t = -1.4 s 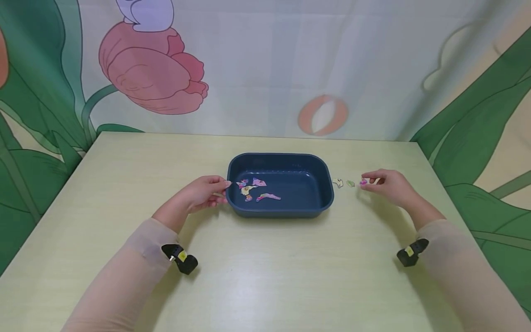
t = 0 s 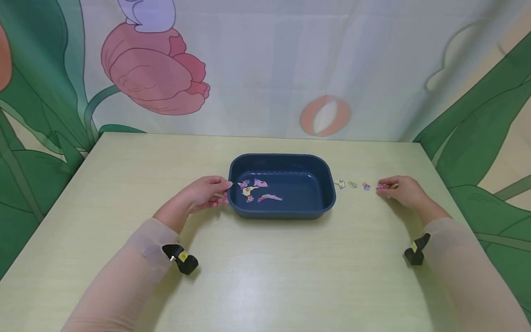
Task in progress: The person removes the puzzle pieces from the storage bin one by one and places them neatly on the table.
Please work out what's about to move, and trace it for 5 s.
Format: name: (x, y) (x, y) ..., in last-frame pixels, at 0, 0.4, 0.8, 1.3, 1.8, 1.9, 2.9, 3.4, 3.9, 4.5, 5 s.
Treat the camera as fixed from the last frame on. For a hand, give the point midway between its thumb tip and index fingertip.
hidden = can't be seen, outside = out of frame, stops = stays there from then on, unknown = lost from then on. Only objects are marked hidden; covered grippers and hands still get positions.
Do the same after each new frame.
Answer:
small orange and pink puzzle piece: (250, 199) (250, 199) (250, 199) (250, 199) (250, 199) (250, 199) (250, 199) (250, 199) (253, 199) (261, 189) (278, 187)
right hand: (368, 185) (369, 181) (359, 169) (332, 166) (301, 170) (297, 171) (262, 183) (255, 197) (253, 197) (261, 188) (277, 187)

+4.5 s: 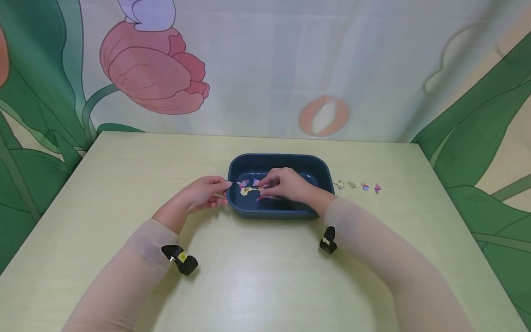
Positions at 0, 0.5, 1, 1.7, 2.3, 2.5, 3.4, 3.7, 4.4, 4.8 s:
small orange and pink puzzle piece: (261, 189) (277, 187) (292, 184) (333, 182) (364, 184) (374, 184) (388, 190) stops
right hand: (260, 188) (276, 187) (290, 184) (327, 182) (357, 182) (364, 183) (377, 186) (377, 182) (340, 166) (306, 169)

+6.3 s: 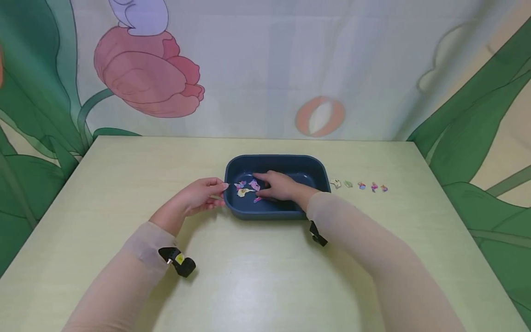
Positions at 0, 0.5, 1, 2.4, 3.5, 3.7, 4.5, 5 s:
wide lilac puzzle piece: (255, 185) (256, 187) (259, 180) (295, 186) (331, 188) (333, 189) (339, 200) (340, 200)
right hand: (255, 183) (257, 186) (260, 180) (295, 185) (327, 188) (329, 188) (334, 198) (334, 198)

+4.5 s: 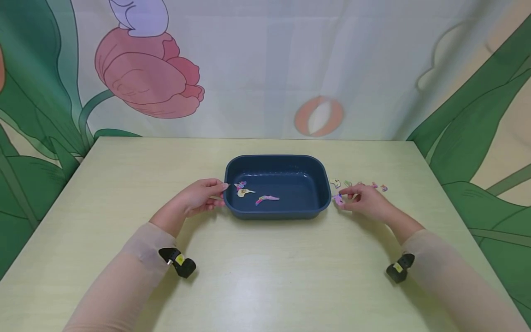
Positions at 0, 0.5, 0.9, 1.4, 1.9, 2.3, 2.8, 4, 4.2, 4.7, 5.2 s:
right hand: (333, 197) (334, 197) (334, 194) (330, 180) (293, 183) (274, 199) (266, 196) (264, 187) (263, 191) stops

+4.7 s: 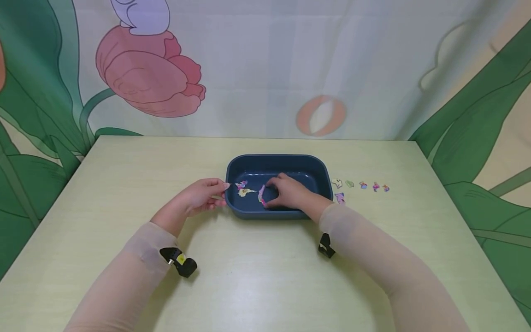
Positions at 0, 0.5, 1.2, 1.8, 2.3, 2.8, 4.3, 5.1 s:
long curved pink puzzle piece: (261, 195) (260, 196) (266, 189) (292, 185) (312, 185) (326, 189) (350, 194) (350, 199)
right hand: (266, 194) (263, 194) (268, 189) (292, 184) (311, 184) (323, 186) (344, 192) (345, 196)

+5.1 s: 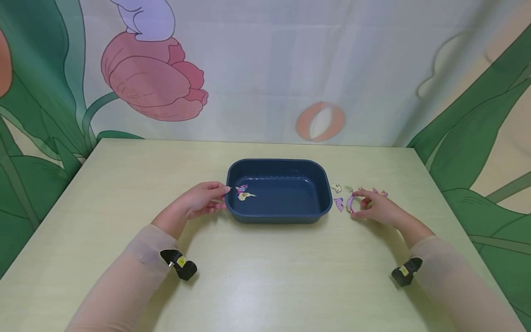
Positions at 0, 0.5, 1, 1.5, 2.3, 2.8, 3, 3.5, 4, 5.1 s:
right hand: (344, 201) (344, 201) (343, 195) (318, 181) (263, 183) (258, 194) (259, 196) (249, 199) (244, 201) (253, 195)

